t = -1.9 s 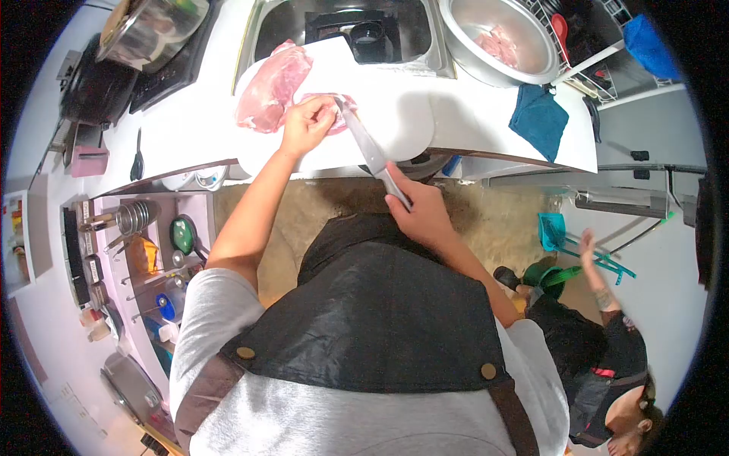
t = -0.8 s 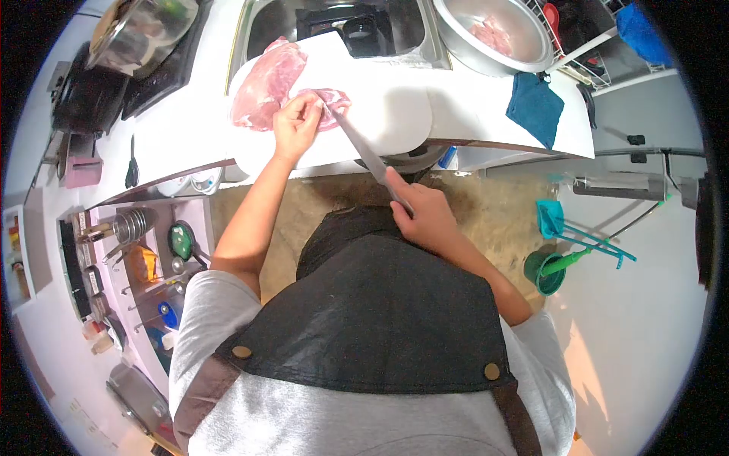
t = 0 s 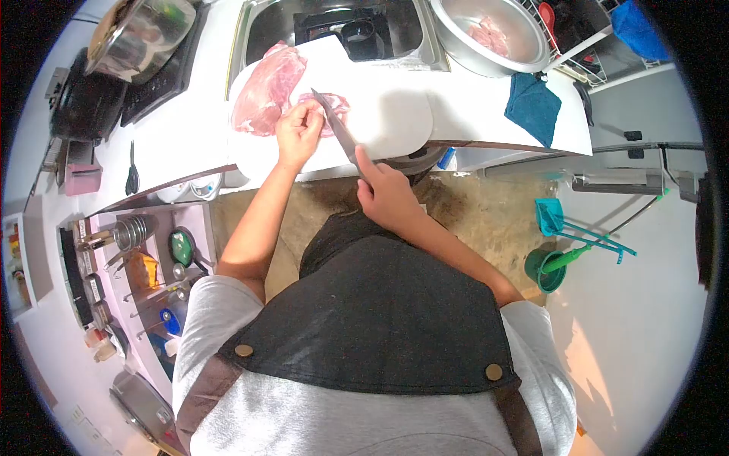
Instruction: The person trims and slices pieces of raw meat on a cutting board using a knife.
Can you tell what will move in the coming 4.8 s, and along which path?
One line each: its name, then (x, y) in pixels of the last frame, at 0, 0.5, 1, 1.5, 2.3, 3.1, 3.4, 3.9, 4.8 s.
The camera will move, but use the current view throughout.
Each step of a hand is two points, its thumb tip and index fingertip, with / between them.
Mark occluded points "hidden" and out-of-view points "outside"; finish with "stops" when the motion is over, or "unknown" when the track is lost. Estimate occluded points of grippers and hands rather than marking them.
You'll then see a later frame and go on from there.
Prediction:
kitchen knife: (343, 137) (397, 137) (383, 121) (396, 114) (352, 119) (355, 120) (354, 121) (366, 124) (396, 118)
left hand: (318, 111)/(318, 109) (317, 113)/(319, 115) (336, 136)/(330, 140) (337, 119)/(345, 114) (328, 123)/(334, 117) (295, 131)/(301, 123) (334, 132)/(334, 121) (334, 137)/(328, 138) (319, 144)/(320, 141)
right hand: (361, 184)/(361, 146) (412, 191)/(416, 153) (406, 175)/(407, 131) (411, 165)/(415, 127) (374, 153)/(372, 123) (378, 158)/(373, 127) (376, 158)/(374, 125) (389, 165)/(383, 132) (448, 117)/(412, 112)

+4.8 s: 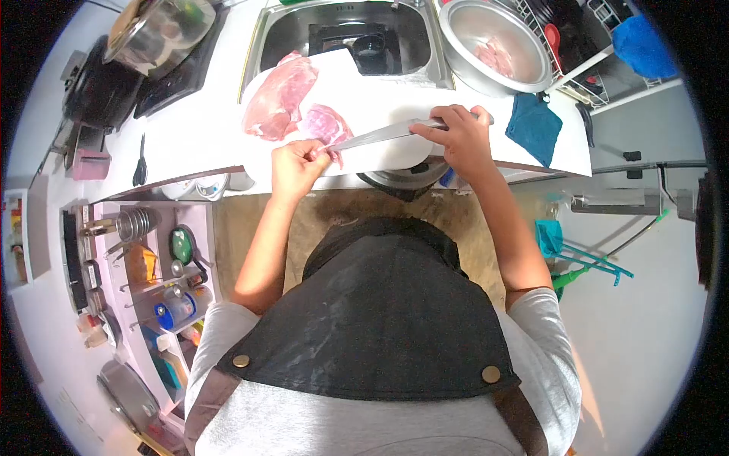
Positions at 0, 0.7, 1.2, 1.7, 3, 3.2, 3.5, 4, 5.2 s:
kitchen knife: (399, 131) (403, 132) (414, 127) (406, 136) (378, 113) stops
left hand: (324, 152)/(325, 150) (325, 156)/(323, 151) (326, 155)/(325, 149) (323, 154)/(323, 150) (326, 144)/(329, 141) (326, 144)/(327, 140) (332, 140)/(321, 130) (326, 135)/(321, 127) (324, 138)/(321, 128)
right hand: (449, 133)/(414, 126) (445, 137)/(415, 130) (450, 138)/(422, 126) (445, 143)/(418, 134) (377, 125)/(366, 108) (335, 142)/(328, 138) (326, 130)/(325, 128) (326, 132)/(329, 133) (334, 119)/(331, 125)

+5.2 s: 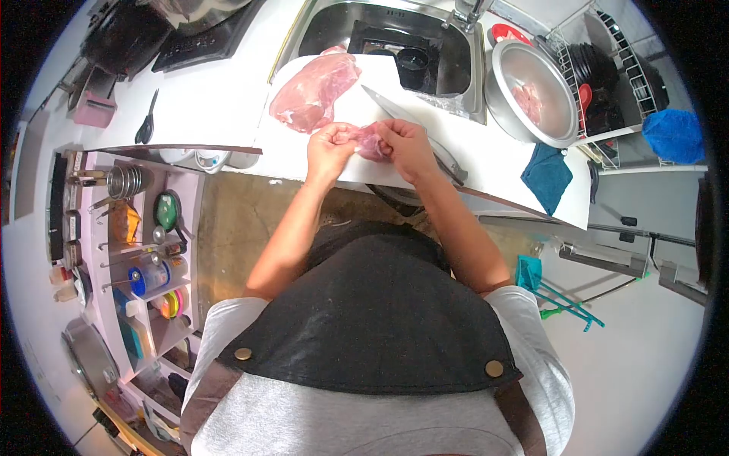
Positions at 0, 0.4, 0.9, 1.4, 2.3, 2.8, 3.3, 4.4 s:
kitchen knife: (418, 132) (418, 132) (418, 132) (418, 132) (413, 129) (435, 149) (391, 152) (360, 159)
left hand: (354, 142)/(354, 131) (358, 143)/(353, 127) (353, 146)/(351, 128) (360, 148)/(354, 128) (336, 138)/(333, 128) (341, 151)/(341, 147) (348, 150)/(352, 143) (338, 150)/(347, 145)
right hand: (373, 128)/(367, 132) (356, 135)/(360, 137) (355, 151)/(366, 148) (359, 149)/(371, 148) (411, 134)/(414, 126) (436, 166)/(444, 157) (405, 189)/(407, 177) (365, 195)/(378, 187)

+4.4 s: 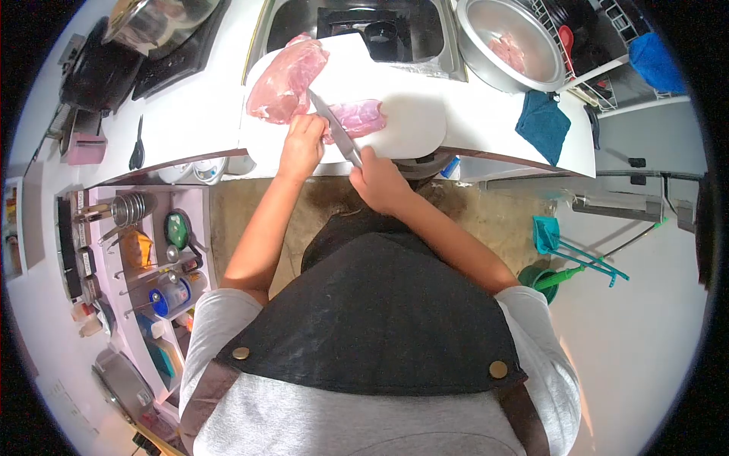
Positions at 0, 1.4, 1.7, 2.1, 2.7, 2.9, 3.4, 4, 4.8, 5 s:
kitchen knife: (342, 138) (350, 156) (348, 151) (350, 151) (345, 154) (348, 158) (338, 158) (340, 164) (478, 187) (490, 191)
left hand: (318, 133)/(325, 126) (303, 135)/(301, 134) (312, 135)/(309, 129) (317, 138)/(309, 133) (315, 142)/(308, 138) (315, 142)/(308, 135) (312, 142)/(307, 134) (304, 141)/(301, 136) (409, 134)/(404, 122) (418, 136)/(415, 127)
right hand: (353, 172)/(366, 163) (368, 194)/(381, 184) (371, 190)/(383, 181) (376, 186)/(387, 177) (372, 189)/(381, 179) (378, 192)/(383, 183) (360, 195)/(367, 186) (360, 199)/(371, 189) (486, 229)/(490, 216) (496, 233)/(501, 222)

